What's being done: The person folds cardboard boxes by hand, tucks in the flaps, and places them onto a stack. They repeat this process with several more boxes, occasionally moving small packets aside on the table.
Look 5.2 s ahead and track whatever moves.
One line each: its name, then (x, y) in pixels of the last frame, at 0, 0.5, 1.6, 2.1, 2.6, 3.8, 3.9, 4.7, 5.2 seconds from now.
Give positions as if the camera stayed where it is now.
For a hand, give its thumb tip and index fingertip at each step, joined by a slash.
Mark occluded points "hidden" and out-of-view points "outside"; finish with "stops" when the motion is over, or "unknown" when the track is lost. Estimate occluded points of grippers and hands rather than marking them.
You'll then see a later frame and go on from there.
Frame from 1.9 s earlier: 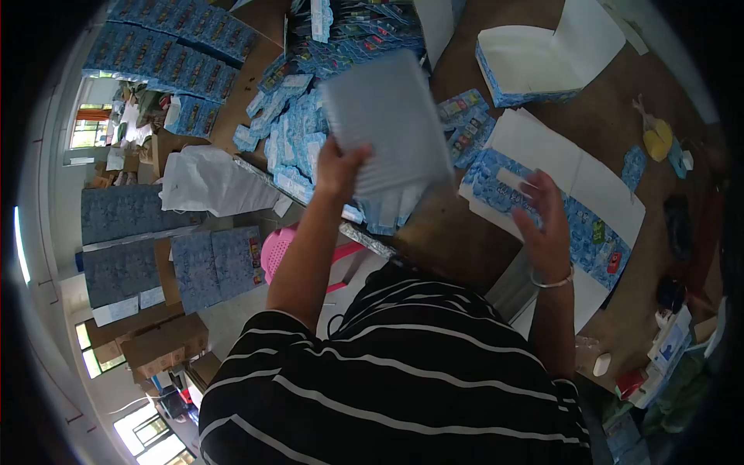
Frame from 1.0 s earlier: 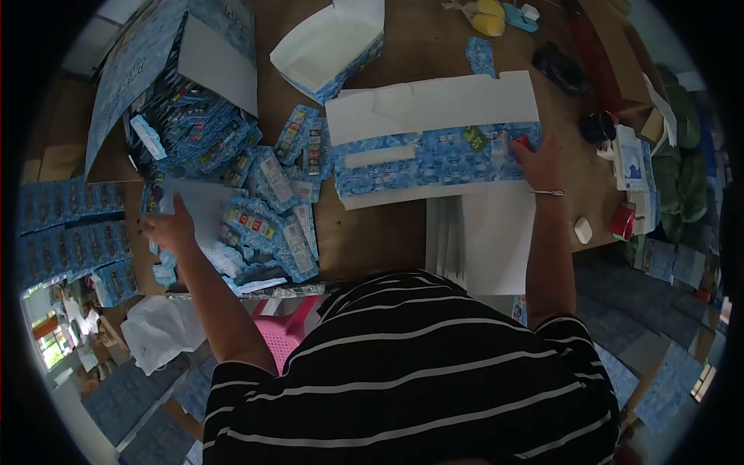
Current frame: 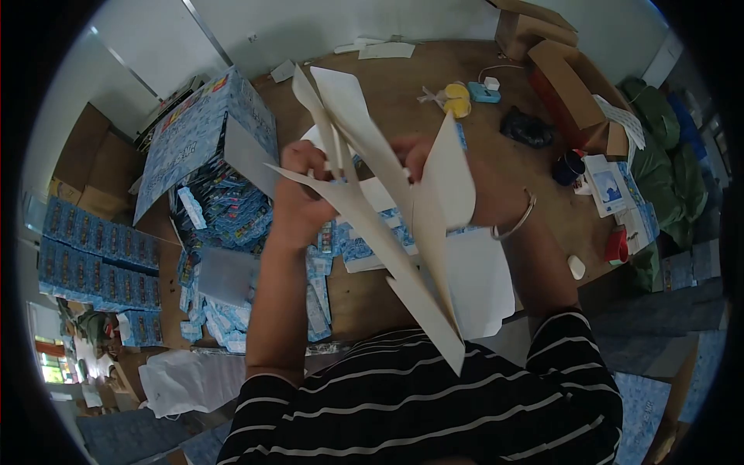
blue and white cardboard box: (389, 209) (303, 96) (324, 82) (392, 150) (397, 157) (386, 171) (385, 172) (386, 170) (390, 181)
left hand: (348, 197)/(332, 167) (130, 51)/(173, 39) (207, 102)/(202, 96) (339, 203)/(324, 163) (352, 200)/(352, 205) (330, 156)/(344, 165) (350, 158)/(349, 166) (385, 147)/(390, 140) (384, 159)/(376, 144)
right hand: (427, 243)/(400, 169) (448, 49)/(448, 36) (451, 69)/(456, 58) (461, 114)/(452, 112) (466, 160)/(460, 151) (417, 194)/(408, 177) (416, 194)/(406, 177) (413, 189)/(413, 162) (428, 160)/(443, 166)

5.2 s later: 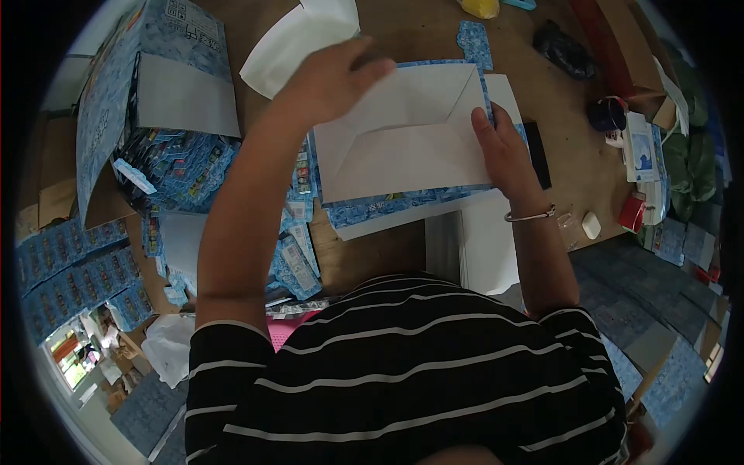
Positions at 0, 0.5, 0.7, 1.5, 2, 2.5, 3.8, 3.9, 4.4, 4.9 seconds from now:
blue and white cardboard box: (403, 130) (353, 93) (372, 122) (375, 150) (381, 150) (408, 165) (248, 39) (253, 36) (274, 34) (269, 23)
clear ribbed plastic tray: hidden hidden hidden hidden (184, 246) (379, 118) hidden hidden hidden hidden
left hand: (393, 91)/(375, 59) (363, 206)/(357, 160) (366, 217)/(370, 183) (233, 257)/(195, 239) (193, 264)/(192, 265) (305, 185)/(273, 139) (255, 95)/(255, 82) (261, 92)/(261, 79) (277, 88)/(278, 81) (267, 92)/(267, 86)
right hand: (475, 106)/(485, 105) (566, 156)/(559, 127) (538, 144)/(532, 133) (512, 144)/(526, 129) (515, 146)/(525, 130) (513, 148)/(508, 144) outside/(351, 8) outside/(356, 5) outside/(370, 13) outside/(355, 9)

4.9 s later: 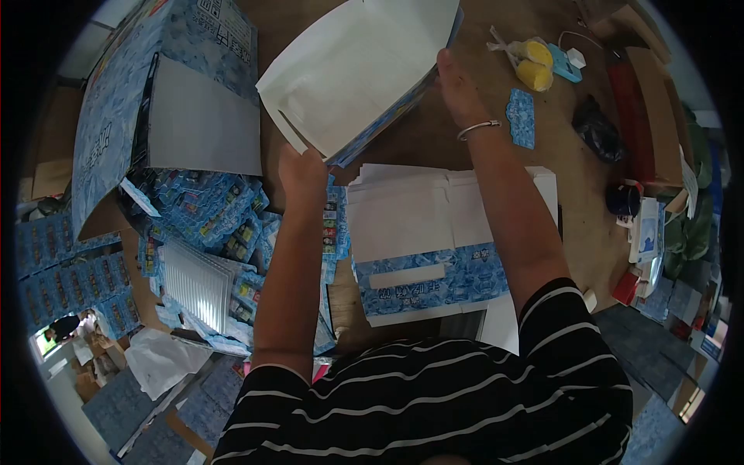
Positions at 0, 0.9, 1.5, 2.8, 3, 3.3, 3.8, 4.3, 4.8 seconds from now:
blue and white cardboard box: (355, 84) (373, 86) (382, 99) (451, 222) stops
blue and white cardboard box: (448, 244) (448, 244) (448, 244) (528, 343) (535, 420) outside (555, 451) (484, 278) (465, 267)
left hand: (312, 147)/(310, 137) (316, 118)/(317, 113) (326, 127)/(331, 127) (501, 340)/(462, 255) (495, 402)/(496, 312) (524, 443)/(525, 408) unknown
right hand: (438, 52)/(425, 65) (452, 55)/(438, 75) (450, 73)/(447, 96) (567, 409)/(575, 390) outside outside (640, 291)/(635, 281) (530, 346)/(536, 318) (501, 307)/(500, 285)

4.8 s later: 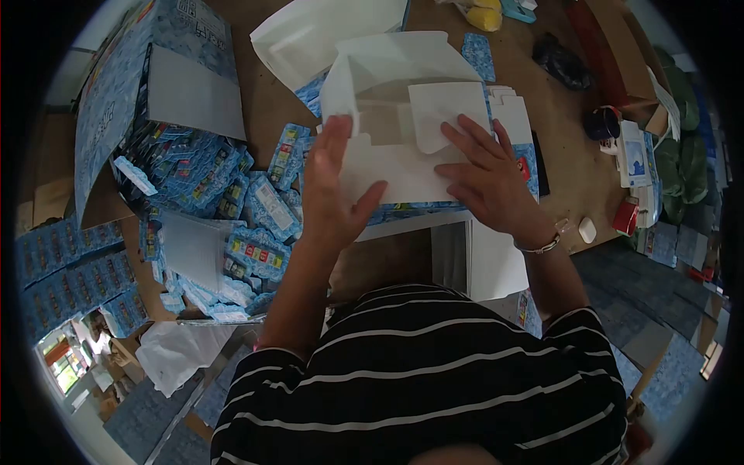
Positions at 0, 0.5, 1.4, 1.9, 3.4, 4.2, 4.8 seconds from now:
blue and white cardboard box: (409, 134) (405, 136) (405, 144) (416, 171) (415, 143) (408, 145) (409, 150)
clear ribbed plastic tray: hidden hidden hidden hidden hidden (197, 240) (115, 213)
left hand: (379, 180)/(323, 120) (345, 100)/(336, 105) (408, 126)/(406, 89) (368, 126)/(329, 139) (225, 265)/(191, 239) (216, 264)/(198, 244) (145, 293)/(129, 279)
right hand: (464, 181)/(453, 153) (454, 170)/(450, 151) (457, 153)/(481, 108) (504, 135)/(470, 144) (514, 171)/(519, 157) (509, 168)/(512, 157) (506, 172)/(500, 160)

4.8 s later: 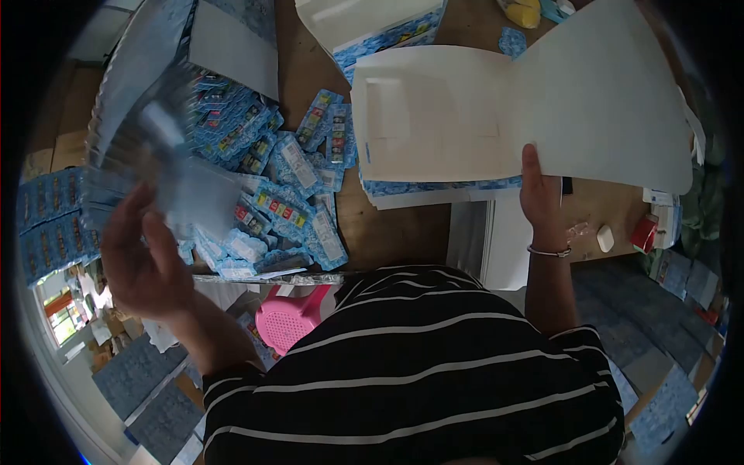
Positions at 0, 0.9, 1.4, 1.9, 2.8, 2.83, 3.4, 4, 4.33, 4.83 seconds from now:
blue and white cardboard box: (439, 116) (432, 122) (361, 34) outside outside outside outside outside outside outside
clear ribbed plastic tray: (145, 116) (431, 131) (356, 49) hidden hidden hidden hidden hidden hidden hidden
left hand: (154, 200)/(142, 183) (370, 128)/(343, 130) (273, 97)/(279, 85) (287, 6)/outside outside/(307, 1) outside/(308, 1) outside/(326, 13) (320, 5)/(325, 16) (322, 4)/(327, 18) (317, 9)/(323, 18)
right hand: (533, 145)/(527, 137) (515, 146)/(511, 142) (481, 28)/(470, 47) outside outside outside outside outside outside outside

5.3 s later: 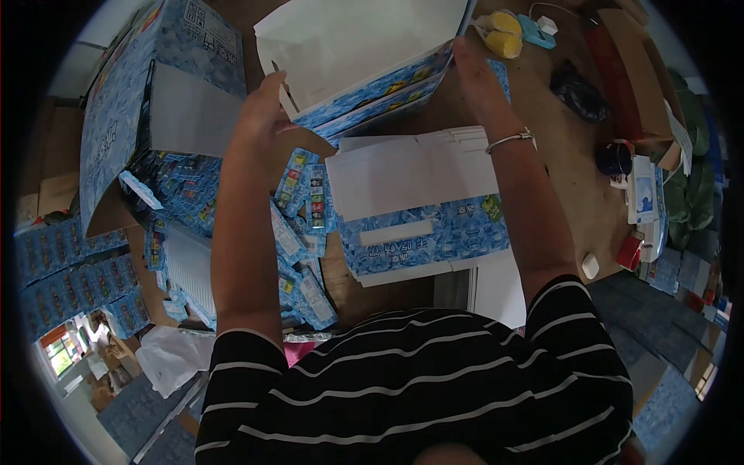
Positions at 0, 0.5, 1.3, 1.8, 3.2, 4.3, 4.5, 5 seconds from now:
blue and white cardboard box: (360, 52) (330, 168) stops
blue and white cardboard box: (427, 202) (444, 205) (441, 216) (432, 167) (420, 177) (411, 167) stops
left hand: (277, 76)/(290, 86) (352, 228)/(332, 206) outside (377, 365)/(364, 359) (380, 199)/(337, 155) (346, 169)/(358, 166) (365, 163)/(362, 167) (381, 183)/(322, 152)
right hand: (458, 53)/(469, 46) (526, 237)/(551, 226) (635, 349)/(654, 313) (557, 199)/(555, 174) (459, 222)/(458, 196) (452, 201)/(499, 146) (454, 201)/(499, 146) (454, 201)/(492, 145)

